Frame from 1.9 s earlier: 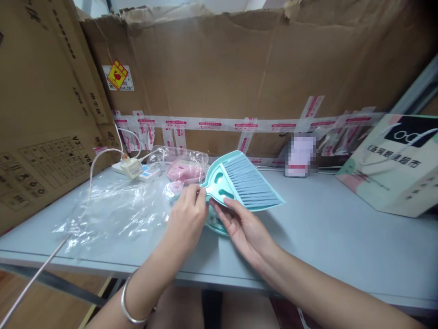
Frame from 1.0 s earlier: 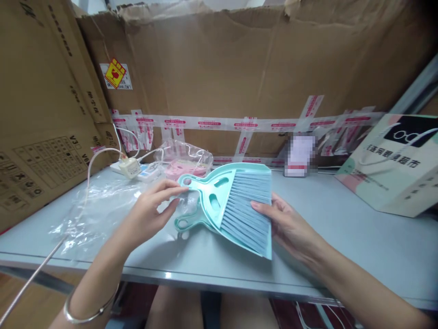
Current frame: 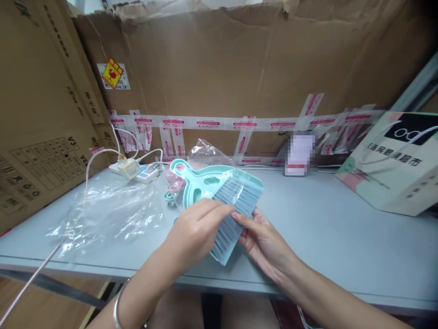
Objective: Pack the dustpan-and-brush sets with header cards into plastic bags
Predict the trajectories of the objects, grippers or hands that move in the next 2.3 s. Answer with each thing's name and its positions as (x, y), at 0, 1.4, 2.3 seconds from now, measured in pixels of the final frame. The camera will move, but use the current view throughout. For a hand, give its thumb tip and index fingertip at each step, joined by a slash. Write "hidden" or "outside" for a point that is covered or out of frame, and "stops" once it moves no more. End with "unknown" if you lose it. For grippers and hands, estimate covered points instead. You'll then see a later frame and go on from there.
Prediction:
teal dustpan-and-brush set without card: (218, 196) (213, 198) (196, 197)
clear plastic bag: (214, 183) (214, 204) (197, 204)
left hand: (220, 215)/(236, 212) (209, 225)/(211, 219) unknown
right hand: (232, 210)/(232, 196) (223, 197)/(224, 184) (248, 188)/(243, 199)

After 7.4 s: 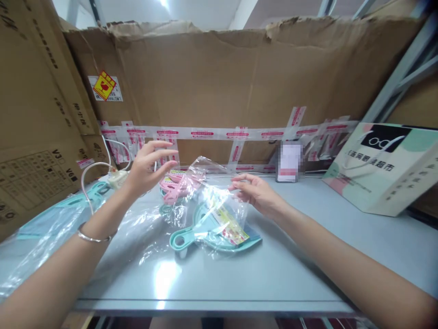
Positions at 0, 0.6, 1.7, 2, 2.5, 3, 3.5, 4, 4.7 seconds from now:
teal dustpan-and-brush set with header card: (218, 228) (218, 228) (218, 228) (218, 228) (218, 228) (218, 228) (219, 228) (226, 238) (215, 229)
clear plastic bag: (207, 201) (209, 203) (205, 184) (217, 154) (182, 167) (177, 174) (170, 185) (177, 189) (179, 190)
left hand: (177, 162)/(179, 154) (194, 187)/(197, 183) (167, 161)/(166, 159) (209, 202)/(194, 150) (173, 186)/(137, 145) (153, 169)/(153, 174) (154, 178)/(155, 179) (160, 180)/(162, 182) (166, 186)/(167, 187)
right hand: (231, 183)/(235, 181) (243, 183)/(249, 188) (232, 192)/(213, 203) (200, 210)/(192, 172) (211, 172)/(206, 177) (220, 171)/(222, 165) (221, 217)/(209, 199) (232, 221)/(232, 204) (226, 212)/(228, 206)

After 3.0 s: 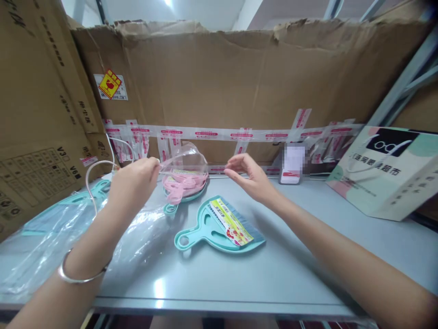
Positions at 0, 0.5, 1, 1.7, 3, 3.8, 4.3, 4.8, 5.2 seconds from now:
teal dustpan-and-brush set with header card: (221, 227) (222, 228) (229, 238) (219, 228) outside outside outside (295, 326) (287, 308)
clear plastic bag: (181, 174) (174, 185) (180, 188) (182, 190) (241, 243) (255, 258) (275, 276) (272, 273) (258, 294)
left hand: (157, 168)/(157, 173) (157, 177)/(158, 178) (164, 179)/(165, 181) (169, 185)/(171, 186) (245, 247)/(242, 247) (252, 273)/(258, 274) (266, 301)/(270, 299) (230, 288)/(226, 310) outside
right hand: (225, 172)/(226, 166) (224, 217)/(211, 199) (235, 221)/(235, 204) (230, 213)/(232, 207) outside outside/(329, 302) outside/(306, 293) outside/(308, 291) (305, 318)/(296, 283)

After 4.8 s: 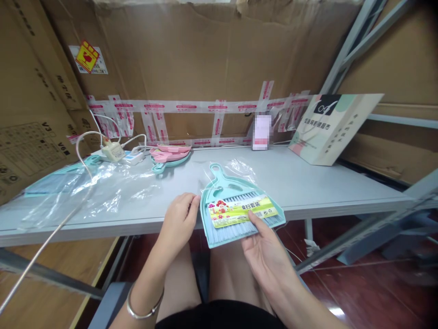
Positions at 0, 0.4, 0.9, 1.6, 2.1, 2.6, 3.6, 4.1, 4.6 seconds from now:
teal dustpan-and-brush set with header card: (238, 208) (235, 201) (217, 195) (209, 175) (212, 175) (209, 174) (211, 179) (209, 177) (201, 180)
clear plastic bag: (227, 186) (215, 192) (213, 178) (208, 168) (209, 166) (207, 169) (211, 176) (209, 177) (201, 182)
left hand: (199, 197)/(198, 212) (199, 219)/(195, 238) (216, 180)/(214, 180) (221, 176)/(222, 182) (201, 200)/(197, 183) (198, 186)/(193, 174) (192, 182)/(190, 176) (197, 178)/(201, 179) unknown
right hand: (246, 211)/(252, 197) (245, 205)/(246, 195) (223, 189)/(225, 178) (213, 182)/(219, 175) (219, 177)/(222, 167) (216, 178)/(220, 168) (216, 178)/(219, 170) (230, 174)/(220, 166) (243, 189)/(234, 188)

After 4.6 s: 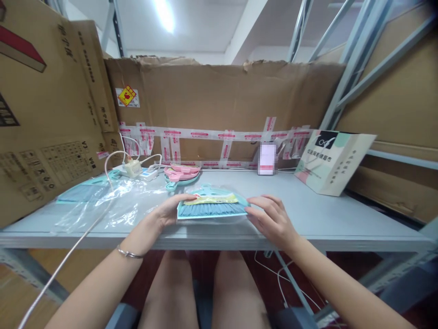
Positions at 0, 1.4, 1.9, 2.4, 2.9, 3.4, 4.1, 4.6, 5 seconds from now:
teal dustpan-and-brush set with header card: (211, 200) (214, 172) (214, 203) (213, 206) (212, 205) (214, 203) (231, 185) (238, 177) (238, 177)
clear plastic bag: (211, 202) (214, 168) (214, 205) (213, 208) (212, 207) (214, 205) (231, 187) (238, 179) (238, 179)
right hand: (249, 212)/(241, 211) (245, 151)/(248, 156) (254, 218)/(253, 223) (251, 229)/(246, 230) (237, 214)/(246, 223) (240, 214)/(246, 204) unknown

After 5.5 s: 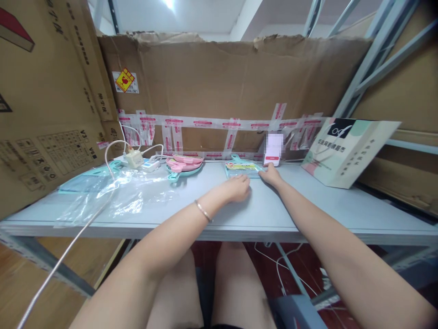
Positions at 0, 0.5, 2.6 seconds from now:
left hand: (247, 192)/(248, 183) (241, 183)/(237, 179) unknown
right hand: (258, 173)/(262, 167) (253, 173)/(250, 164) unknown

